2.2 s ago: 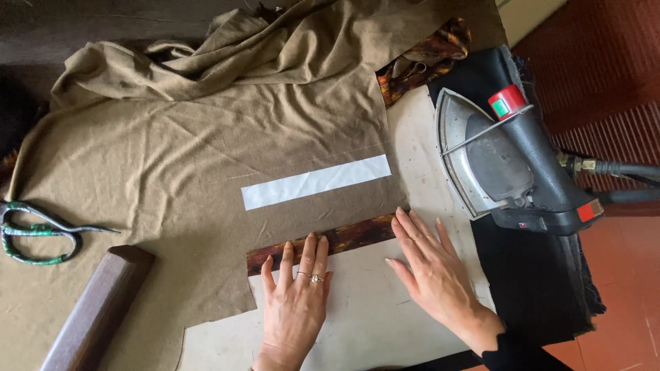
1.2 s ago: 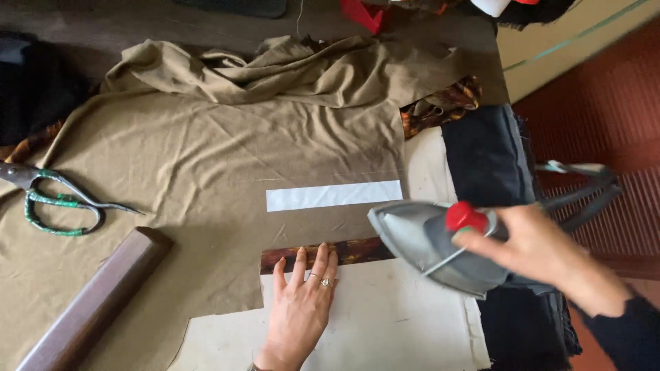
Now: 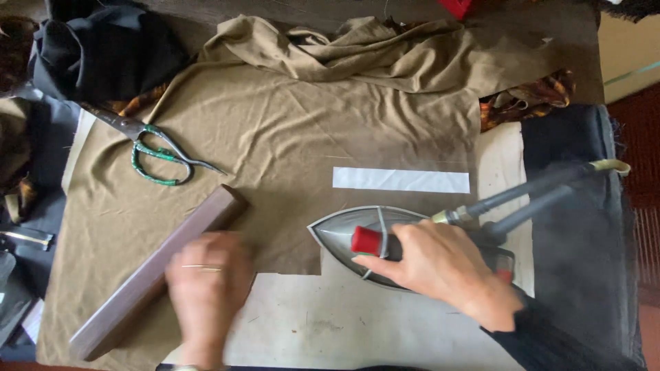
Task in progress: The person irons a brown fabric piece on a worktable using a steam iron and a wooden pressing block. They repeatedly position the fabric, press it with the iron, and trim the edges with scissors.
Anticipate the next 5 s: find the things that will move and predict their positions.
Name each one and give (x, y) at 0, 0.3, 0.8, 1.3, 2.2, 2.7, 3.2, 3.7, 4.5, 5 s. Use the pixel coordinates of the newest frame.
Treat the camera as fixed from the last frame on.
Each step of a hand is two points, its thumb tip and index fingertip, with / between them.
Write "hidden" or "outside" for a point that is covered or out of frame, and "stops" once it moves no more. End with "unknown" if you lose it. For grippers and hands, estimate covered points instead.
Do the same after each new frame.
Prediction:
steam iron with red knob: (397, 245) (388, 249) (421, 259) (510, 285) (618, 231) (591, 195) (585, 194) (577, 195) (589, 193) (589, 193)
dark wooden pressing block: (155, 273) (161, 271) (157, 270) (330, 243) (395, 239) (404, 241) (404, 268) (407, 238) (409, 297) (409, 297)
left hand: (236, 250)/(235, 237) (189, 270)/(158, 237) (190, 271)/(161, 235) (344, 258)/(347, 219) (398, 251)/(415, 217) (426, 251)/(416, 223) (411, 282)/(417, 245) (414, 255)/(423, 220) (346, 240)/(350, 226) (340, 237)/(340, 233)
right hand: (359, 261)/(411, 261) (345, 267)/(403, 266) (387, 271)/(441, 271) (493, 291)/(522, 296) (641, 195)/(637, 226) (622, 158)/(623, 180) (620, 160)/(618, 175) (608, 159)/(611, 176) (480, 217)/(475, 217) (475, 222)/(473, 225)

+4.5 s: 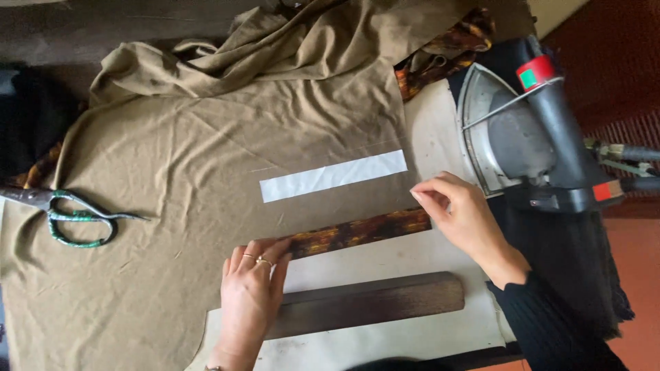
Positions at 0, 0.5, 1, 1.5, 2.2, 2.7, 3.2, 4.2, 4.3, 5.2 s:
left hand: (285, 256)/(287, 240) (279, 254)/(282, 249) (278, 256)/(279, 242) (270, 263)/(271, 246) (296, 251)/(291, 227) (290, 241)/(286, 221) (259, 217)/(258, 214) unknown
right hand: (418, 195)/(414, 195) (418, 199)/(418, 202) (408, 207)/(403, 206) (380, 224)/(365, 215) (374, 225)/(353, 210) (379, 213)/(367, 198) (405, 179)/(397, 181) (413, 199)/(404, 201) (413, 199)/(405, 201) (402, 160)/(410, 158)

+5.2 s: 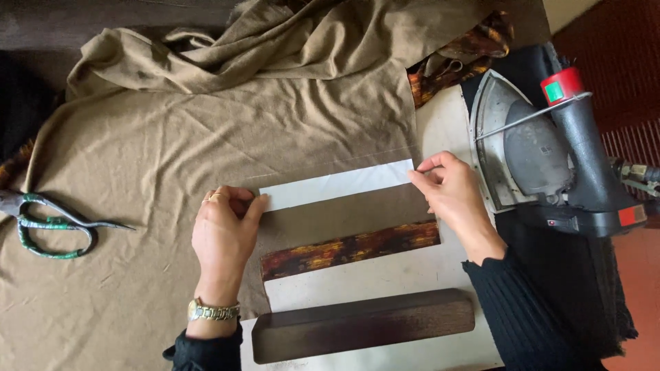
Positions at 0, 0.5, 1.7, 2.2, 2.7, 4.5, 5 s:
steam iron with red knob: (557, 151) (557, 151) (557, 151) (542, 151) (554, 145) (406, 231) (108, 307)
left hand: (265, 201)/(249, 203) (273, 204)/(253, 206) (242, 205)/(227, 205) (66, 218)/(26, 228) (63, 201)/(59, 214) unknown
right hand: (411, 175)/(419, 173) (411, 175)/(419, 174) (415, 177)/(424, 172) (557, 150)/(593, 116) (560, 127)/(561, 116) (403, 234)/(406, 226) (42, 338)/(61, 314)

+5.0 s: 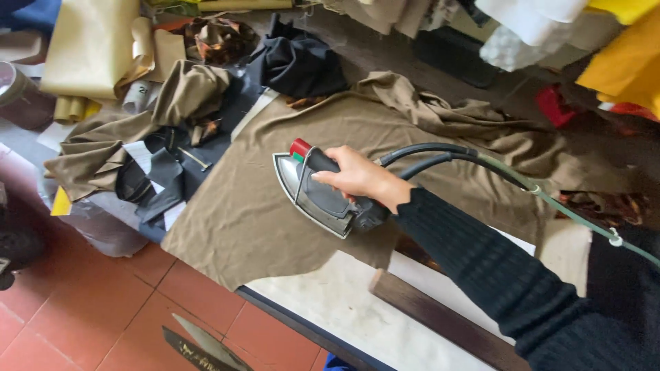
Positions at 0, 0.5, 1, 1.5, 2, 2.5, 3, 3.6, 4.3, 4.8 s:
tailor's scissors with green-wrapped handles: hidden (289, 321) (610, 347) (654, 335) (621, 321) (622, 312) (617, 314) (618, 310) (610, 307) (607, 305)
right hand: (316, 177)/(322, 174) (355, 365)/(330, 324) (577, 370)/(575, 354) outside/(631, 336) (633, 342)/(602, 324) (610, 329)/(645, 329) (638, 345)/(604, 314) (617, 333)/(646, 340) (597, 326)/(628, 320) (597, 324)/(626, 321)

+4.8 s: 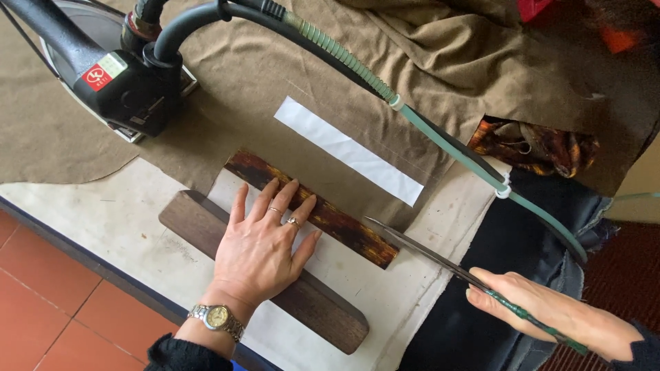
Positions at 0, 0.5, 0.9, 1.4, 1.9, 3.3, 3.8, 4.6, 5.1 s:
tailor's scissors with green-wrapped handles: (472, 280) (474, 281) (457, 272) (456, 271) (444, 263) (412, 243) (402, 239) (381, 227) (377, 222)
left hand: (319, 234)/(313, 199) (317, 234)/(313, 198) (317, 233)/(312, 197) (317, 235)/(308, 196) (318, 234)/(304, 195) (315, 236)/(294, 198) (259, 191)/(247, 160) (256, 190)/(240, 160) (253, 188)/(236, 161)
right hand: (466, 293)/(500, 295) (471, 298)/(473, 293) (446, 285)/(478, 298) (447, 283)/(478, 291) (433, 275)/(465, 276) (401, 253)/(434, 259) (395, 256)/(402, 243) (372, 243)/(401, 244) (365, 235)/(397, 242)

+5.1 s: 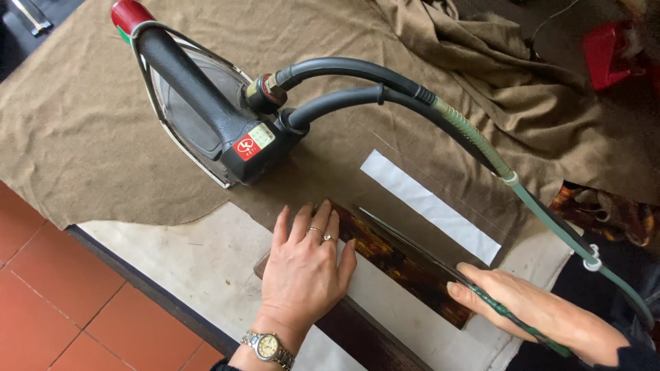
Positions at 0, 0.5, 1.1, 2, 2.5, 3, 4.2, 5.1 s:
dark wooden pressing block: (353, 332) (353, 332) (355, 323) (156, 295) (49, 79) hidden hidden hidden
tailor's scissors with green-wrapped handles: (459, 277) (450, 268) (443, 261) (439, 346) (314, 367) (269, 311) (282, 306) outside
left hand: (355, 243)/(335, 213) (355, 242)/(335, 215) (363, 349)/(372, 306) (160, 328)/(185, 274) (26, 51)/(59, 55) (203, 255)/(215, 252) (293, 236)/(315, 223) (298, 239)/(311, 237)
right hand: (447, 290)/(481, 300) (439, 279)/(472, 287) (437, 281)/(440, 260) (453, 361)/outside outside (268, 313)/(241, 311) (239, 329)/(269, 303) outside

